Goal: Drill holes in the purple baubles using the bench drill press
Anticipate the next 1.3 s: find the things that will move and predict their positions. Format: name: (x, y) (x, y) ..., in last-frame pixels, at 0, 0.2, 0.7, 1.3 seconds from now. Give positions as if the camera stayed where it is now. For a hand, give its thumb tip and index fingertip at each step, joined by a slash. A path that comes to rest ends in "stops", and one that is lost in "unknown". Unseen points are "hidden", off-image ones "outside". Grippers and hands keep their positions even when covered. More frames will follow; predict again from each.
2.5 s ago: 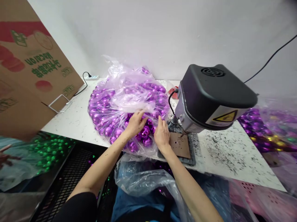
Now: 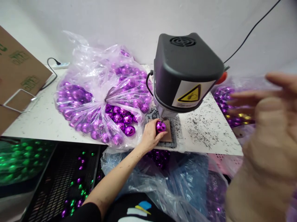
red drill press feed handle: (222, 78) (226, 86) (236, 108) (211, 139)
right hand: (262, 100)/(257, 76) (230, 64)/(209, 75) (214, 98)/(211, 102) (194, 126)/(192, 124)

